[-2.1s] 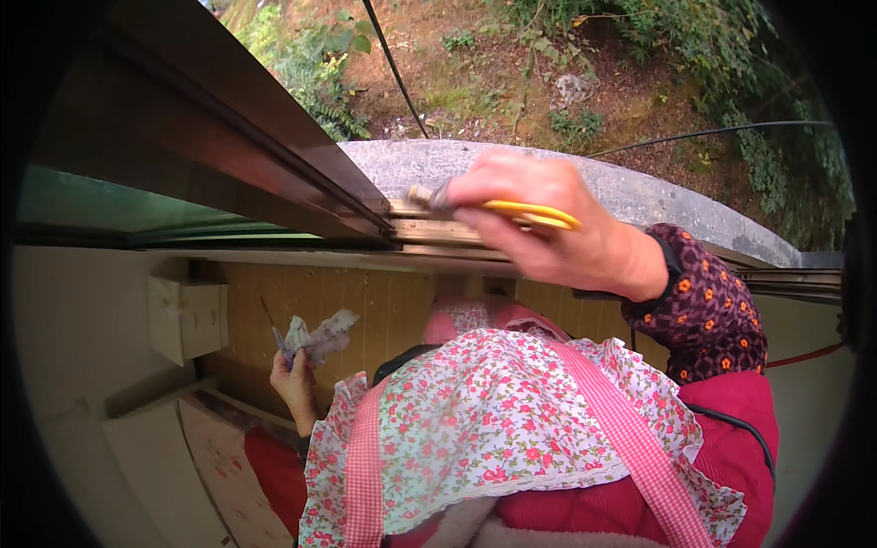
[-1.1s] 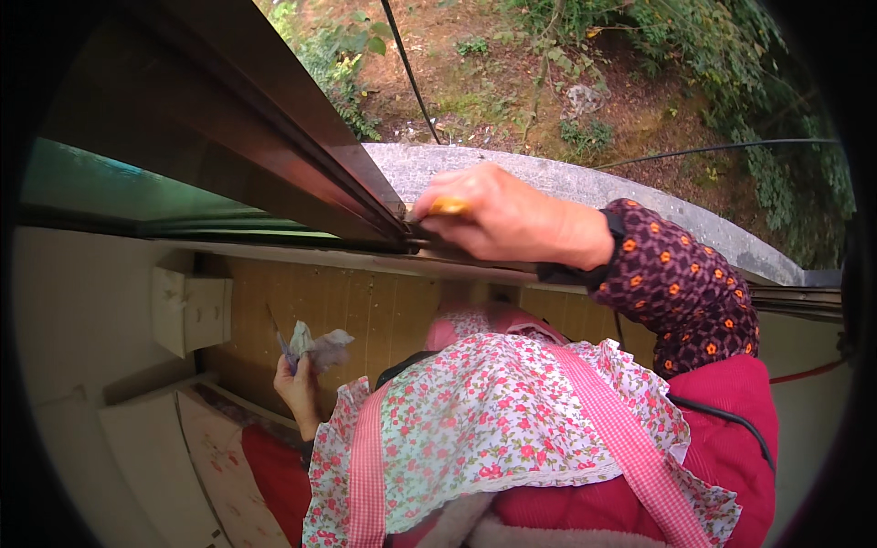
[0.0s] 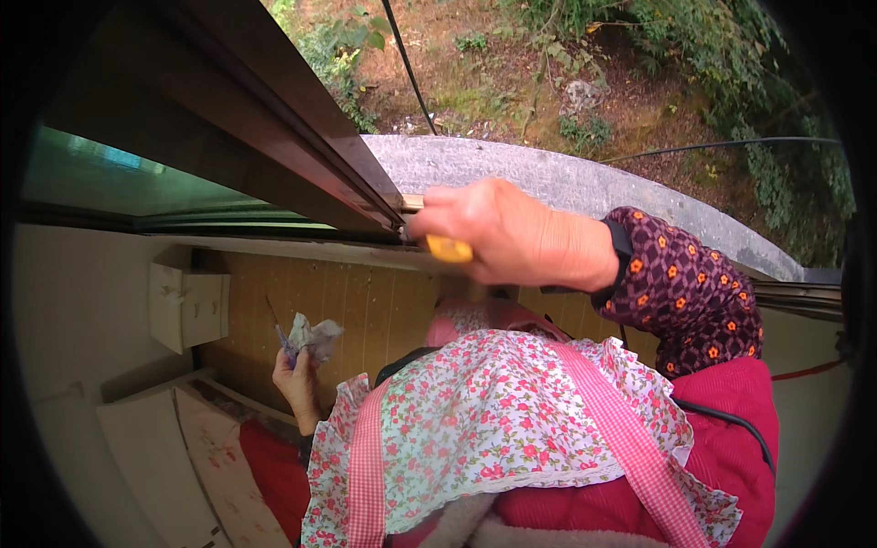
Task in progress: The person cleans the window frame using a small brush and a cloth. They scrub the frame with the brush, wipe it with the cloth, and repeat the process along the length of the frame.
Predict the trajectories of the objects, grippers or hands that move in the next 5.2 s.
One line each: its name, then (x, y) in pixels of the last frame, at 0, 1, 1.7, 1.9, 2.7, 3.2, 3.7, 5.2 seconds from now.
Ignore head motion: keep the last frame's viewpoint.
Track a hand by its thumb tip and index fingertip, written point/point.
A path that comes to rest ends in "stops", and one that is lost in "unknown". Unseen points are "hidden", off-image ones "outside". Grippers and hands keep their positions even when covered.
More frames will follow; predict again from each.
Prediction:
small yellow-handled brush: (438, 242) (418, 199) (448, 251) (509, 188) (499, 248) (475, 246) (656, 154) (614, 281)
screwdriver with blue and red handle: (281, 336) (281, 335) (283, 332) (282, 335) (284, 331) (281, 334) (283, 332) (286, 318)
right hand: (440, 247)/(428, 232) (415, 221)/(424, 215) (465, 229)/(445, 216) (478, 209)/(471, 192) (490, 261)/(476, 250) (464, 265)/(446, 243) (624, 140)/(605, 118) (602, 287)/(593, 277)

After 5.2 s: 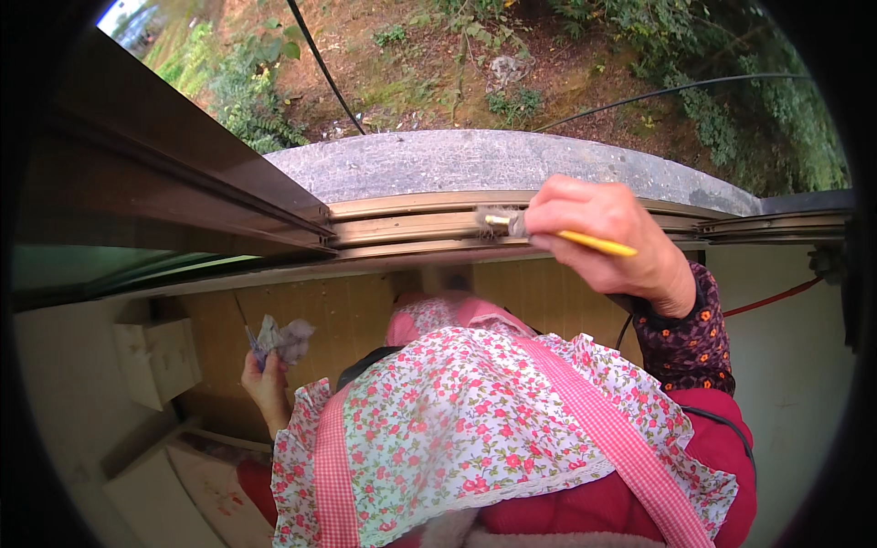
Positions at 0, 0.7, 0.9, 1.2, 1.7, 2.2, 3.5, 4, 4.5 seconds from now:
small yellow-handled brush: (551, 232) (500, 194) (433, 240) (463, 189) (396, 175) (424, 81) (664, 136) (628, 134) (656, 165)
left hand: (271, 348)/(269, 344) (274, 351)/(272, 345) (272, 349)/(269, 343) (276, 352)/(274, 349) (275, 357)/(274, 355) (280, 361)/(278, 358) (286, 300)/(281, 289) (334, 223)/(329, 207) (359, 205)/(356, 188)
right hand: (540, 241)/(528, 231) (486, 208)/(479, 197) (430, 242)/(411, 236) (443, 210)/(433, 201) (384, 206)/(375, 197) (403, 92)/(398, 89) (664, 130)/(661, 126) (620, 128)/(610, 132) (652, 175)/(654, 178)

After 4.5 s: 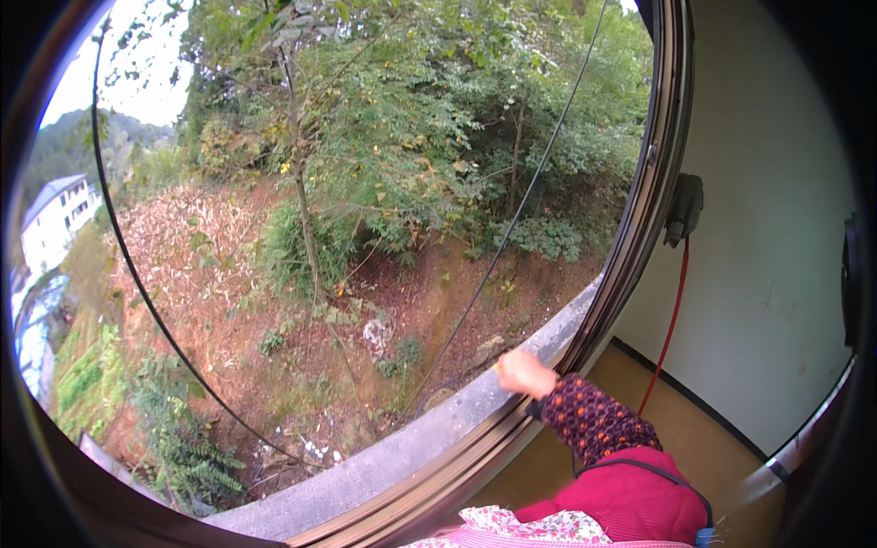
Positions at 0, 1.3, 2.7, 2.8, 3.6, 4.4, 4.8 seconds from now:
small yellow-handled brush: (500, 366) (414, 419) (482, 426) (480, 427) (451, 447) (447, 426) (436, 431)
screwdriver with blue and red handle: hidden hidden hidden hidden hidden outside (306, 540)
left hand: (313, 533)/(304, 521) (326, 521)/(317, 508) outside/(296, 535) outside/(296, 536) outside (321, 547)/(301, 544) (322, 538)/(310, 534)
right hand: (503, 375)/(507, 374) (410, 426)/(400, 405) (474, 429)/(475, 427) (472, 432)/(472, 429) (458, 453)/(458, 449) (447, 435)/(453, 431) (427, 441)/(421, 441)

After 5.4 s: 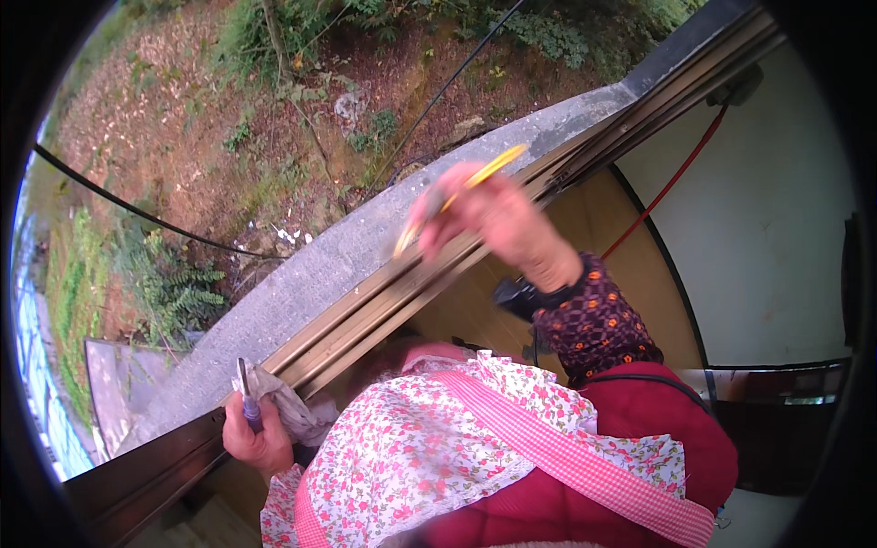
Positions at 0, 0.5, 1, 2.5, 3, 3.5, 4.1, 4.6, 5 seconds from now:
small yellow-handled brush: (452, 199) (413, 218) (458, 214) (388, 246) (408, 234) (237, 355) (213, 343) (225, 332) (229, 388)
crumpled grey-white cloth: (290, 406) (284, 409) (284, 411) (284, 405) (294, 400) (259, 451) (259, 466) (250, 476) (246, 476)
screwdriver with blue and red handle: (248, 397) (242, 403) (244, 406) (253, 391) (253, 393) (252, 487) (251, 504) (232, 511) (229, 497)
left hand: (263, 397)/(245, 389) (257, 399)/(238, 388) (250, 403)/(235, 390) (260, 393)/(248, 390) (269, 393)/(249, 382) (261, 473)/(243, 465) (256, 489)/(244, 484) (246, 502)/(237, 495) (236, 488)/(228, 483)
right hand: (455, 185)/(440, 199) (441, 196)/(413, 210) (444, 220)/(450, 231) (383, 271)/(391, 262) (382, 253)/(391, 259) (223, 361)/(243, 377) (196, 347)/(208, 359) (215, 315)/(218, 344) (234, 406)/(254, 402)

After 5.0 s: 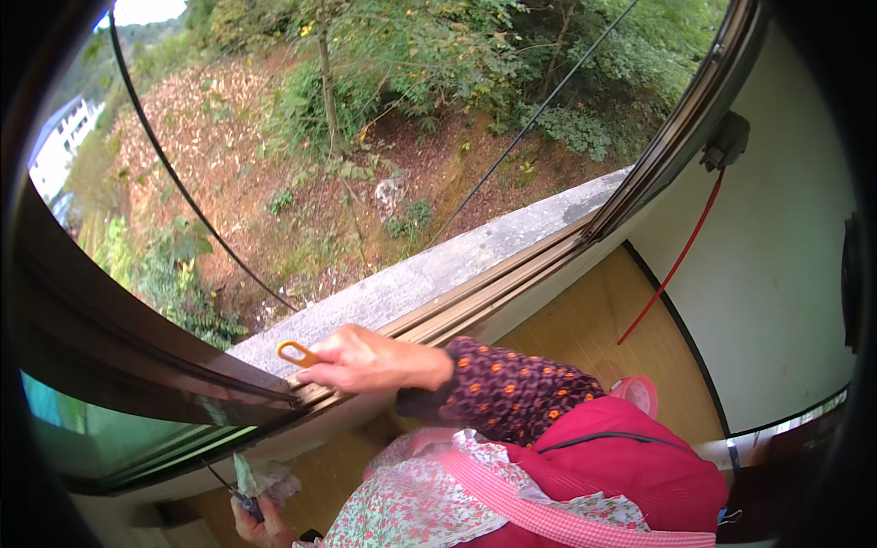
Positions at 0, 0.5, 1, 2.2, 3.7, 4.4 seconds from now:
small yellow-handled brush: (304, 359) (454, 259) (374, 307) (311, 352) (671, 297) (656, 296)
crumpled grey-white cloth: (266, 481) (261, 483) (277, 464) (326, 446) (551, 233) (507, 298)
screwdriver with blue and red handle: (240, 497) (230, 491) (247, 475) (298, 459) (647, 282) (631, 284)
left hand: (251, 490)/(243, 483) (252, 487)/(240, 481) (270, 473)/(262, 465) (313, 460)/(304, 448) (556, 217)/(560, 211) (497, 303)/(494, 296)
right hand: (306, 374)/(322, 381) (437, 269)/(452, 268) (375, 323)/(373, 311) (295, 350)/(301, 375) (679, 284)/(668, 279) (652, 283)/(646, 280)

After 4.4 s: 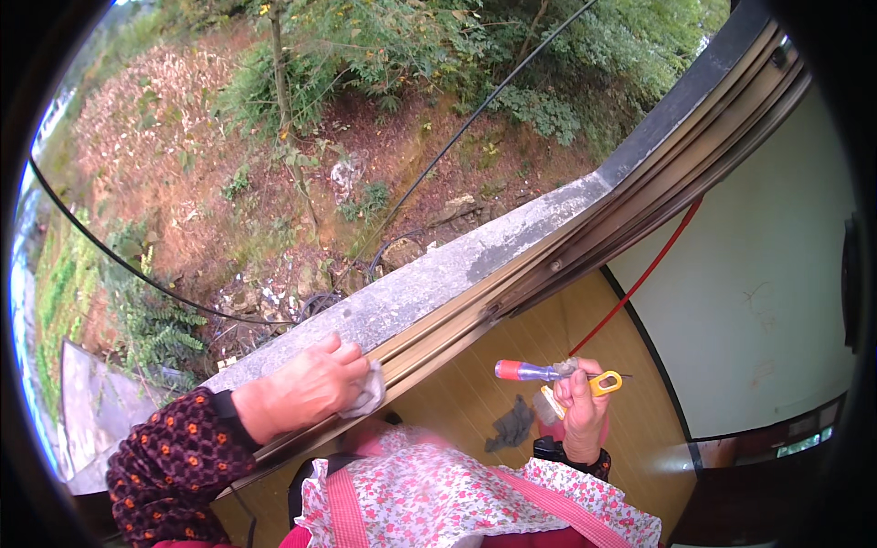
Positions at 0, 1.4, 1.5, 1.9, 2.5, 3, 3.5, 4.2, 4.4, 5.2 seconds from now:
small yellow-handled brush: (578, 392) (560, 380) (560, 381) (563, 382) (567, 388) (563, 386) (568, 381) (573, 369) (571, 373) (559, 383)
crumpled grey-white cloth: (364, 392) (330, 434) (310, 447) (426, 277) (360, 379) (496, 322) (423, 375) (335, 461) (227, 500) (157, 446)
screwdriver with blue and red handle: (545, 371) (521, 370) (522, 370) (530, 368) (536, 374) (534, 373) (537, 371) (534, 367) (530, 372) (514, 378)
left hand: (350, 400)/(349, 389) (301, 448)/(297, 440) (288, 455)/(284, 446) (405, 295)/(405, 291) (350, 369)/(352, 364) (463, 335)/(472, 329) (390, 395)/(396, 390) (294, 489)/(300, 473) (207, 506)/(209, 495) (165, 477)/(167, 471)
right hand: (577, 375)/(570, 366) (547, 363)/(537, 361) (546, 363)/(538, 360) (552, 363)/(545, 358) (557, 369)/(549, 364) (551, 368)/(544, 363) (555, 366)/(549, 360) (552, 357)/(546, 351) (552, 361)/(545, 356) (536, 367)/(529, 364)

